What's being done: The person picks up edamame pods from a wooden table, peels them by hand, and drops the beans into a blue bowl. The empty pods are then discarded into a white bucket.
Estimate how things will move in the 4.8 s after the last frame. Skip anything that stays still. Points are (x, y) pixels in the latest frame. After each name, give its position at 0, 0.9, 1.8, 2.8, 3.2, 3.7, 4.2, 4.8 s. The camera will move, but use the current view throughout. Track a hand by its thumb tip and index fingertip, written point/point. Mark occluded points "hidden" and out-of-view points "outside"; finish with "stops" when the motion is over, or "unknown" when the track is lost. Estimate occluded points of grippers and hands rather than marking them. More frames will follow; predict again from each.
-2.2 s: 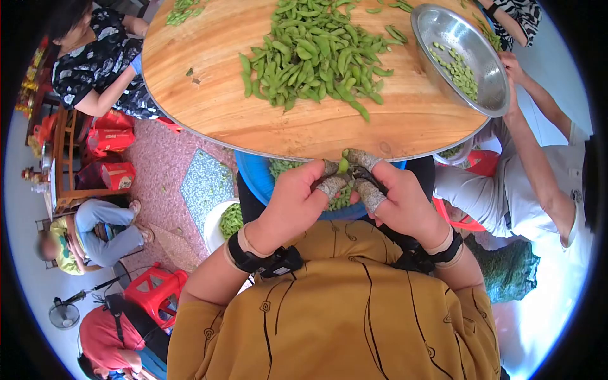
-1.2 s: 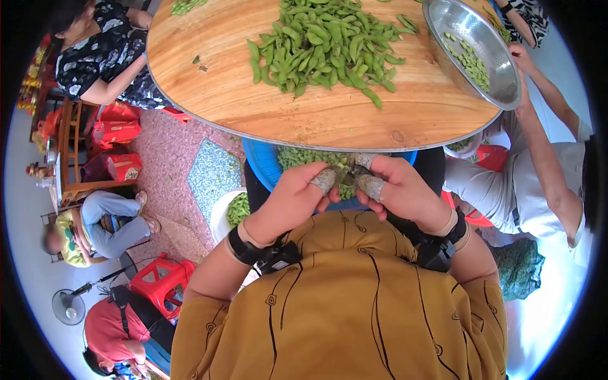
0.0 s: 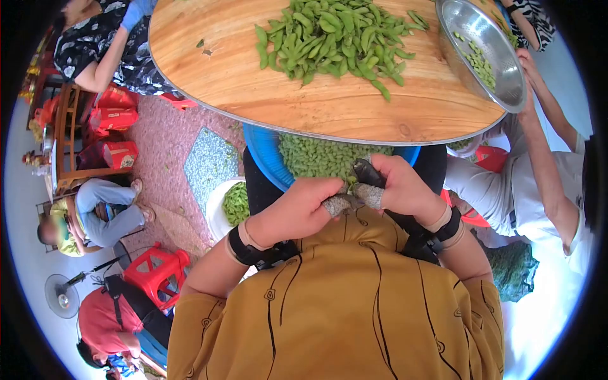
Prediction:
small black shelling knife: (368, 173) (405, 100) (379, 151) (377, 147) (370, 149) (369, 152) (376, 162) (380, 164)
green edamame pod: (382, 89) (382, 96) (360, 142) (356, 141) (347, 148) (348, 150) (351, 153) (349, 162)
left hand: (336, 205)/(343, 203) (328, 172)/(330, 159) (337, 166)/(357, 155) (327, 155)/(345, 151) (323, 143)/(348, 148) (332, 166)/(336, 151) (329, 169)/(341, 152) (337, 170)/(347, 165)
right hand: (355, 196)/(357, 186) (395, 110)/(403, 99) (381, 167)/(365, 142) (380, 164)/(357, 138) (367, 158)/(347, 147) (373, 169)/(351, 158) (363, 172)/(352, 152) (373, 174)/(359, 153)

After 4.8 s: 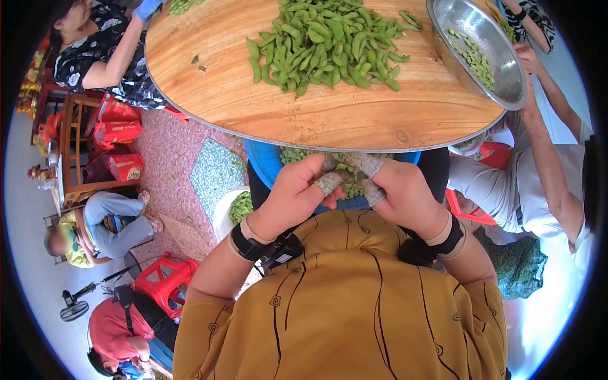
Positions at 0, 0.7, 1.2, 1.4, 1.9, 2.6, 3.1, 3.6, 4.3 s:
small black shelling knife: (374, 175) (378, 179) (368, 158) (361, 161) (363, 162) (364, 157) (373, 152) (382, 146) (391, 144)
green edamame pod: (346, 172) (334, 165) (332, 152) (340, 154) (342, 159) (342, 154) (349, 163) (312, 166) hidden
green edamame pod: (391, 84) (391, 84) (391, 84) (391, 84) (391, 84) (391, 84) (391, 84) (391, 84) (370, 154)
left hand: (334, 181)/(343, 176) (327, 173)/(331, 146) (317, 174)/(335, 160) (321, 176)/(340, 161) (317, 172)/(337, 158) (318, 172)/(333, 159) (330, 175)/(341, 170) (310, 175)/(316, 171) (330, 171)/(336, 157)
right hand: (370, 183)/(355, 163) (359, 158)/(348, 161) (367, 179)/(356, 146) (364, 186)/(346, 149) (368, 180)/(342, 160) (366, 174)/(344, 158) (363, 176)/(342, 160) (380, 158)/(377, 136) (376, 164)/(380, 156)

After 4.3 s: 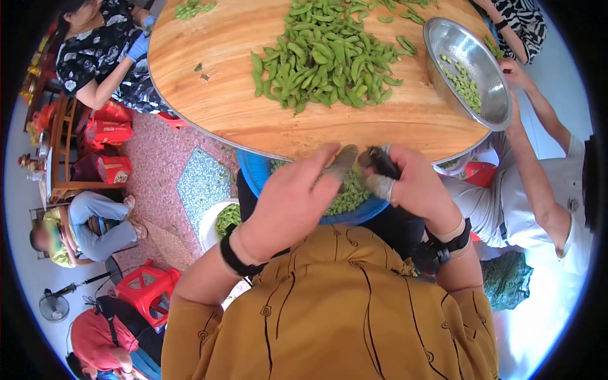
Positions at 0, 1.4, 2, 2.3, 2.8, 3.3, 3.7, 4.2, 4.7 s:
small black shelling knife: (383, 162) (353, 178) (353, 188) (353, 190) (340, 201) (396, 100) (390, 143) (380, 147) (376, 150)
green edamame pod: (364, 171) (338, 176) (336, 190) (326, 195) (319, 205) hidden hidden hidden hidden
green edamame pod: hidden hidden hidden hidden hidden hidden (362, 117) (357, 134) (356, 141)
left hand: (325, 186)/(332, 172) (319, 191)/(317, 181) (314, 209)/(329, 210) (305, 214)/(320, 212) (294, 219)/(308, 212) (269, 205)/(271, 192) (355, 143)/(368, 137) (349, 155)/(359, 149) (336, 166)/(345, 154)
right hand: (369, 180)/(372, 173) (352, 190)/(338, 188) (353, 199)/(354, 180) (351, 200)/(357, 188) (344, 203)/(347, 192) (387, 109)/(397, 104) (373, 147)/(379, 133) (384, 168)/(368, 146) (379, 168)/(359, 138)

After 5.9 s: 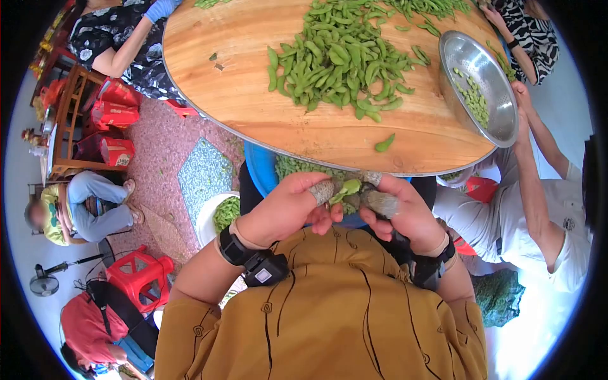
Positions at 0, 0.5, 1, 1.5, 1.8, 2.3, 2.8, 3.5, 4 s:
small black shelling knife: (368, 188) (357, 183) (350, 194) (354, 197) (390, 150) (380, 171) (364, 177) (363, 184) (338, 206)
green edamame pod: (346, 190) (334, 205) (328, 203) (299, 212) hidden hidden hidden hidden hidden
green edamame pod: (385, 143) (385, 143) (385, 143) (385, 143) (380, 146) (350, 164) (349, 177) (339, 185) (289, 207)
left hand: (333, 193)/(343, 199) (311, 213)/(322, 214) (316, 213)/(315, 214) (290, 221)/(281, 216) (266, 225)/(254, 213) (343, 182)/(348, 188) (326, 186)/(337, 182) (321, 187)/(335, 193) (285, 217)/(279, 224)
right hand: (370, 197)/(350, 185) (355, 198)/(363, 184) (342, 210)/(346, 202) (346, 207)/(350, 192) (386, 155)/(396, 150) (377, 189)/(369, 167) (364, 189)/(346, 174) (349, 196)/(348, 183) (338, 211)/(330, 198)

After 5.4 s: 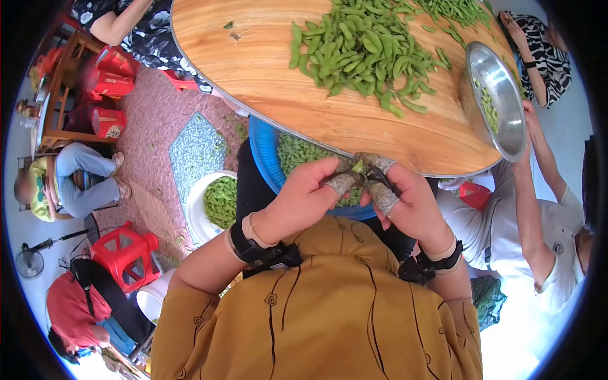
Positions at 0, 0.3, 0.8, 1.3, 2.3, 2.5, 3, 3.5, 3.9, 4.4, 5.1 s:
small black shelling knife: (377, 175) (377, 173) (380, 179) (372, 190) (407, 157) (400, 165) (383, 169) (387, 180) (380, 176) (380, 192) (376, 190)
green edamame pod: (358, 167) (361, 169) (363, 176) (334, 194) hidden hidden hidden hidden hidden hidden hidden
green edamame pod: hidden hidden hidden hidden hidden hidden (363, 159) (370, 178) (362, 172) (359, 189) (356, 193)
left hand: (343, 184)/(357, 180) (344, 176)/(355, 179) (349, 177)/(355, 191) (326, 187)/(321, 200) (306, 170)/(299, 166) (366, 173)/(377, 175) (357, 173)/(364, 170) (353, 188)/(356, 193) (346, 178)/(346, 174) (339, 205)/(349, 210) (344, 208)/(351, 206)
right hand: (382, 199)/(362, 174) (375, 187)/(360, 172) (369, 193)/(366, 176) (366, 192)/(364, 179) (382, 164)/(386, 132) (379, 180)/(383, 146) (388, 193)/(374, 168) (389, 191)/(366, 179) (378, 188)/(362, 177) (373, 198)/(376, 185) (368, 205)/(369, 197)

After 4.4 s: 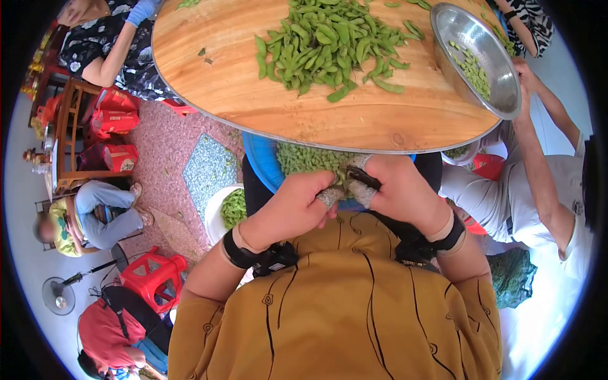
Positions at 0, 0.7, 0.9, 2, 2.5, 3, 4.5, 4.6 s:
small black shelling knife: (363, 177) (356, 176) (355, 181) (375, 141) (371, 151) (366, 161) (357, 164) (358, 166)
green edamame pod: (341, 178) (337, 182) (322, 187) hidden hidden hidden hidden hidden
green edamame pod: (338, 94) (338, 94) (338, 94) (349, 139) (351, 147) (352, 165) (343, 160) (344, 163)
left hand: (324, 196)/(334, 199) (328, 199)/(335, 196) (308, 213)/(310, 209) (330, 165)/(352, 153) (329, 166)/(340, 154) (346, 177)/(350, 168) (322, 182)/(327, 166) (323, 178)/(325, 170)
right hand: (356, 185)/(357, 171) (350, 192)/(352, 184) (344, 192)/(346, 185) (373, 150)/(368, 149) (379, 173)/(355, 150) (363, 169)/(349, 164) (363, 176)/(344, 171) (364, 178)/(346, 173)

